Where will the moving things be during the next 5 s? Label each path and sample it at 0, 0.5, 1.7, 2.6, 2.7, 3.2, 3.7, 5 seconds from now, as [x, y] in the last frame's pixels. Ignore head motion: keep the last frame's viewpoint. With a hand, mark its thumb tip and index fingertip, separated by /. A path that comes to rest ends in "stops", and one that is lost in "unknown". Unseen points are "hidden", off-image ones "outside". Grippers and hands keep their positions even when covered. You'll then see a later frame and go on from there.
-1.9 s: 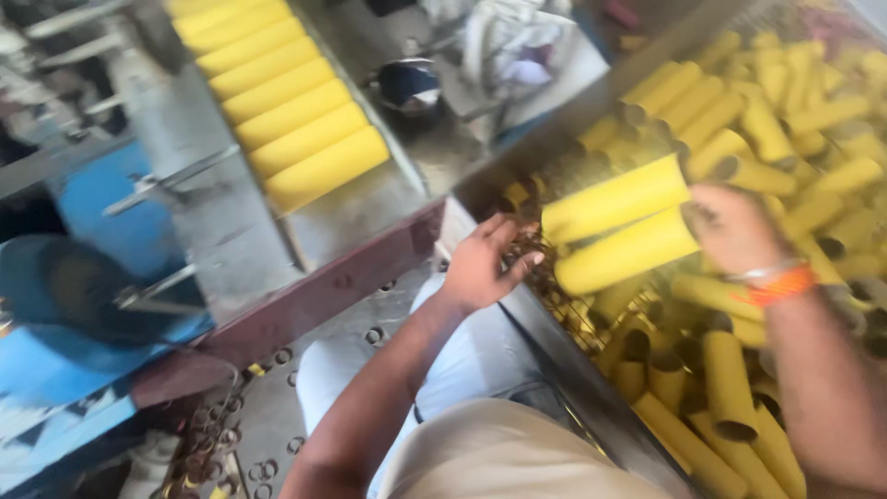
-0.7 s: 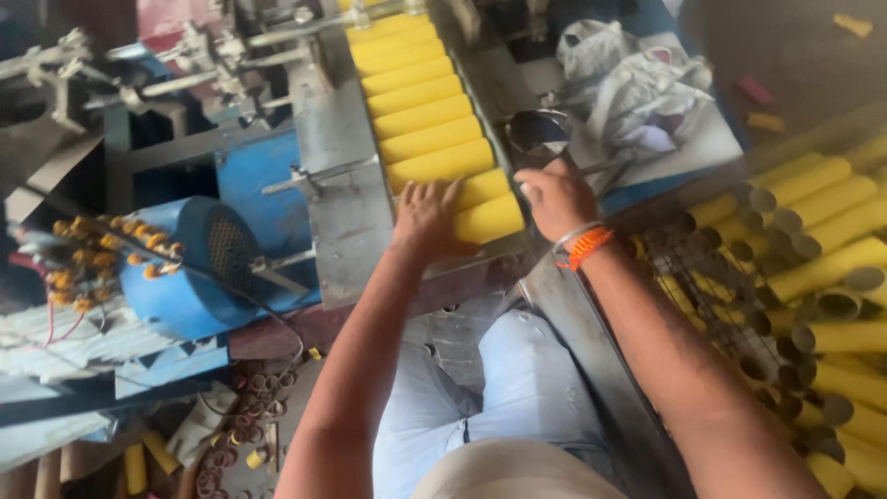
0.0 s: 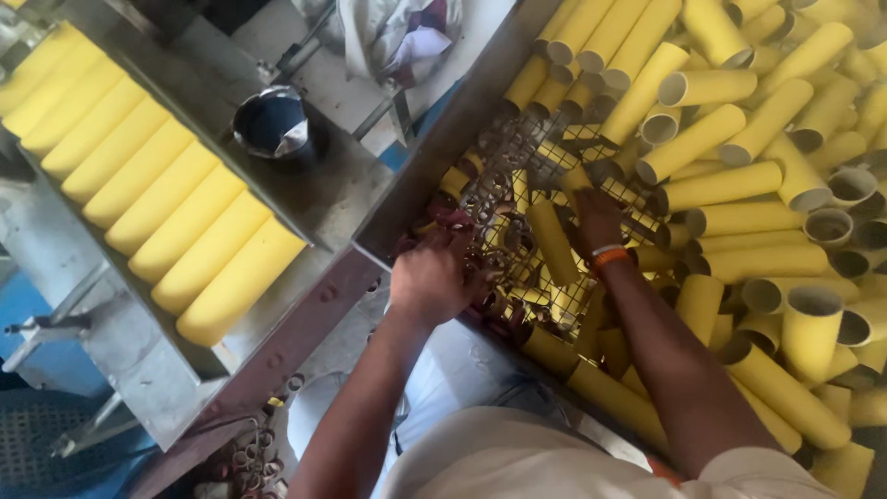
yellow cardboard tube: hidden hidden [366, 193] [185, 225] stops
yellow cardboard tube: hidden hidden [410, 241] [233, 284] [208, 252] stops
yellow cardboard tube: [552, 241] [552, 241] [552, 241] [552, 241] [552, 241] [590, 162] [682, 121] [163, 303]
left hand: [490, 272]/[468, 226] [484, 276]/[464, 244] [357, 374]/[327, 363] [365, 270]/[317, 214] [436, 277]/[405, 221] [486, 279]/[469, 230] [493, 274]/[479, 242] [299, 288]/[214, 253]
right hand: [567, 221]/[578, 193] [568, 209]/[563, 205] [466, 147]/[456, 109] [565, 208]/[564, 198] [580, 251]/[578, 233] [567, 195]/[597, 174] [658, 172]/[674, 171] [258, 208]/[241, 193]

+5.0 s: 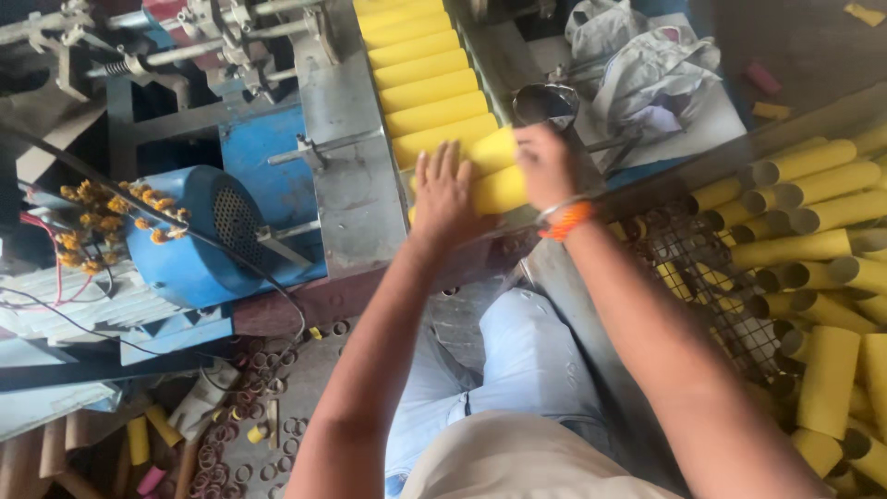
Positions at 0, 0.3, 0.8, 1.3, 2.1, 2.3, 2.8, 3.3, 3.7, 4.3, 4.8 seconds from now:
yellow cardboard tube: [468, 159] [472, 174] [456, 136] stops
yellow cardboard tube: [474, 197] [482, 207] [495, 109] stops
yellow cardboard tube: hidden hidden hidden [794, 391] [791, 281] [717, 231] [467, 192] [492, 147] stops
yellow cardboard tube: hidden hidden hidden hidden [808, 318] [719, 274] [631, 242] [543, 223] [493, 219] [506, 149] [506, 149]
left hand: [501, 220]/[469, 160] [480, 232]/[454, 175] [657, 323]/[654, 270] [650, 322]/[648, 292] [687, 309]/[692, 248] [657, 279]/[656, 194] [464, 211]/[466, 176] [555, 250]/[566, 193] [515, 249]/[518, 197] [628, 321]/[636, 285] [634, 315]/[635, 287]
right hand: [518, 148]/[516, 131] [599, 190]/[600, 174] [759, 348]/[779, 324] [781, 357]/[781, 341] [870, 299]/[876, 290] [788, 242]/[794, 248] [719, 217]/[759, 194] [626, 226]/[651, 194] [667, 320]/[670, 308] [730, 358]/[763, 352] [747, 350]/[776, 344]

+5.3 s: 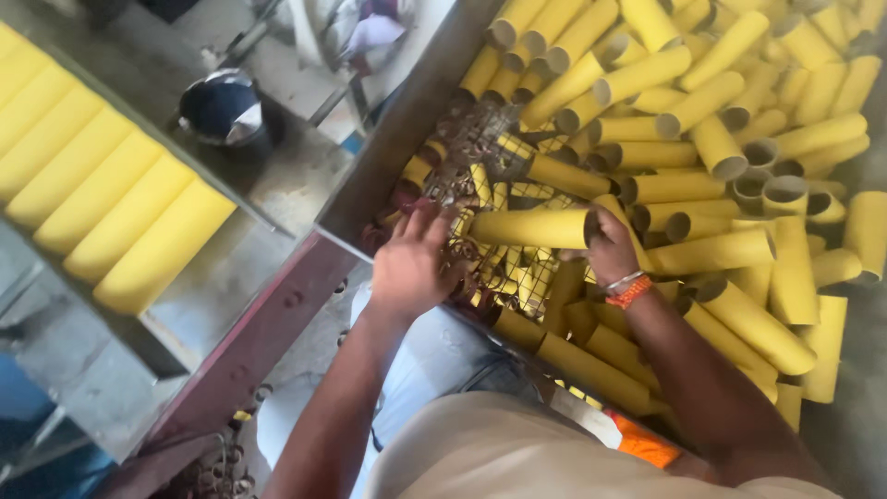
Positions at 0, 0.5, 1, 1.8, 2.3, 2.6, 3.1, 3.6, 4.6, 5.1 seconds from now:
yellow cardboard tube: [531, 229] [339, 289] [148, 286] [37, 242] stops
yellow cardboard tube: hidden hidden [483, 172] [199, 275] [72, 257] stops
yellow cardboard tube: hidden hidden hidden hidden [553, 209] [506, 208] [358, 226] [194, 250] [77, 228] [77, 228]
yellow cardboard tube: hidden hidden hidden hidden hidden hidden hidden [535, 259] [193, 276] [94, 235]
left hand: [469, 263]/[455, 204] [388, 292]/[374, 226] [233, 256]/[171, 207] [254, 271]/[203, 221] [329, 257]/[293, 216] [388, 271]/[362, 229] [406, 273]/[323, 199] [230, 267]/[165, 231] [232, 280]/[178, 233] [425, 284]/[401, 239]
right hand: [578, 217]/[570, 213] [555, 238]/[553, 220] [562, 135]/[574, 80] [519, 216]/[529, 179] [545, 244]/[575, 201] [514, 223]/[535, 207] [427, 260]/[418, 231] [531, 271]/[530, 241] [545, 235]/[548, 213] [569, 270]/[561, 254]

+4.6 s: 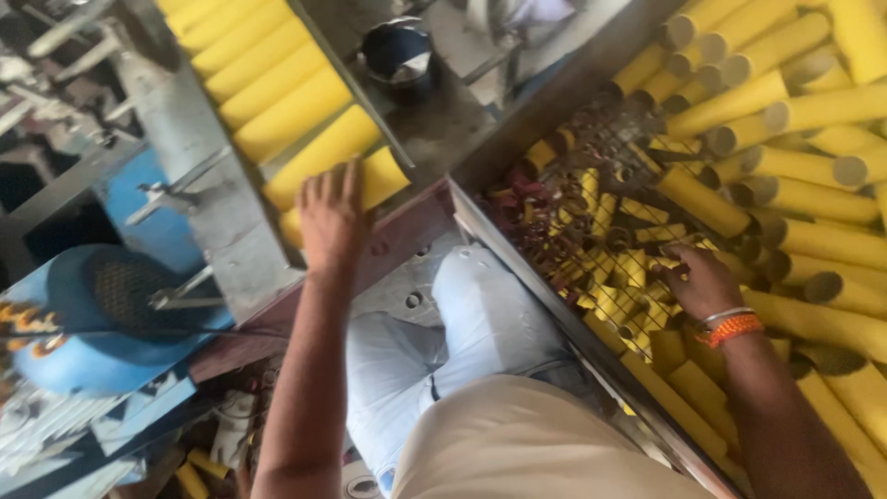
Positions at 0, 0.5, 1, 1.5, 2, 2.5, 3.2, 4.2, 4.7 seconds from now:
yellow cardboard tube: [346, 197] [290, 135] stops
yellow cardboard tube: hidden hidden [639, 299] [402, 118] [332, 167] [285, 141] stops
yellow cardboard tube: hidden hidden [676, 318] [429, 169] [353, 199] [303, 170] stops
yellow cardboard tube: hidden hidden hidden hidden hidden hidden hidden [398, 146] [322, 187]
yellow cardboard tube: hidden hidden hidden hidden hidden hidden hidden [415, 201] [344, 215]
left hand: [373, 211]/[353, 157] [546, 263]/[542, 215] [569, 290]/[571, 253] [374, 244]/[284, 199] [363, 234]/[311, 176] [552, 247]/[533, 180] [540, 245]/[533, 214] [413, 278]/[379, 262] [371, 237]/[312, 174]
right hand: [655, 268]/[665, 249] [664, 312]/[660, 295] [660, 272]/[655, 264] [486, 92]/[471, 57] [512, 151]/[521, 139] [663, 235]/[684, 216] [628, 216]/[631, 202] [471, 126]/[463, 87] [460, 162]/[457, 148]

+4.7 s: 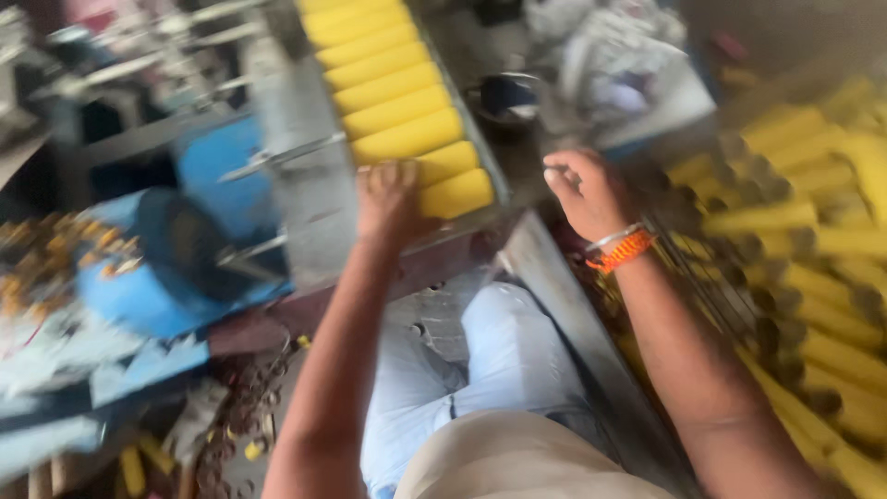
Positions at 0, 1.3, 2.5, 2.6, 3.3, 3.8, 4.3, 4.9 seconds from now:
yellow cardboard tube: [420, 169] [395, 110] stops
yellow cardboard tube: [437, 198] [406, 138] stops
yellow cardboard tube: hidden hidden [701, 272] [703, 213] [412, 182] [406, 125] stops
yellow cardboard tube: hidden hidden [717, 299] [711, 256] [427, 212] [425, 158] stops
left hand: [445, 227]/[409, 157] [613, 301]/[604, 275] [632, 289]/[630, 249] [638, 280]/[626, 230] [436, 242]/[402, 166] [604, 276]/[605, 218] [612, 283]/[611, 242] [596, 311]/[596, 292]
right hand: [553, 179]/[553, 166] [725, 301]/[728, 297] [740, 272]/[721, 250] [764, 240]/[744, 214] [520, 165]/[505, 148] [629, 316]/[653, 272] [620, 303]/[638, 288] [818, 264]/[801, 247]

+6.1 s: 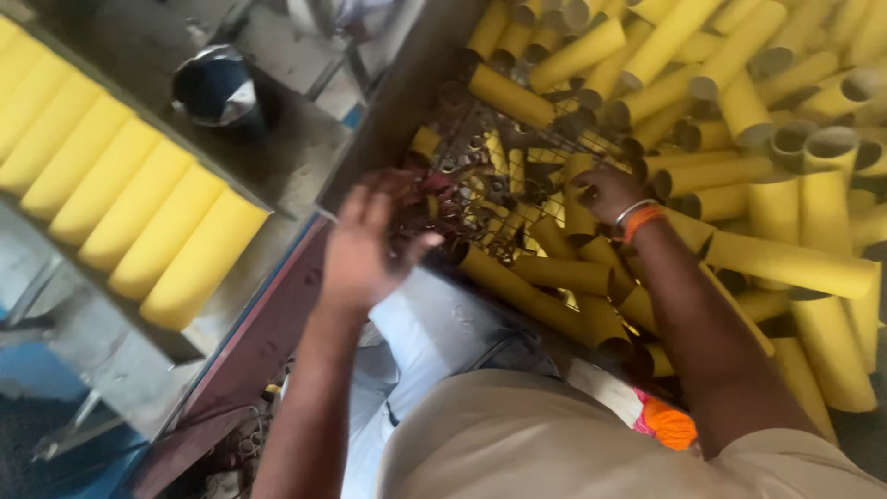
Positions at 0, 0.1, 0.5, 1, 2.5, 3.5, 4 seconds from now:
yellow cardboard tube: hidden hidden hidden [489, 240] [196, 226] [135, 228] [135, 228]
yellow cardboard tube: hidden hidden hidden [521, 251] [232, 255] [170, 255] [170, 255]
yellow cardboard tube: hidden hidden hidden hidden hidden [486, 230] [519, 121]
yellow cardboard tube: hidden hidden hidden hidden hidden [507, 263] [534, 172]
left hand: [438, 235]/[399, 176] [469, 237]/[439, 188] [460, 232]/[446, 194] [463, 241]/[441, 190] [263, 261]/[171, 210] [444, 238]/[423, 194] [448, 283]/[429, 242]
right hand: [581, 198]/[577, 183] [559, 220]/[551, 206] [503, 227]/[489, 219] [508, 195]/[485, 195] [273, 160]/[260, 150] [507, 216]/[507, 190] [580, 122]/[579, 105]

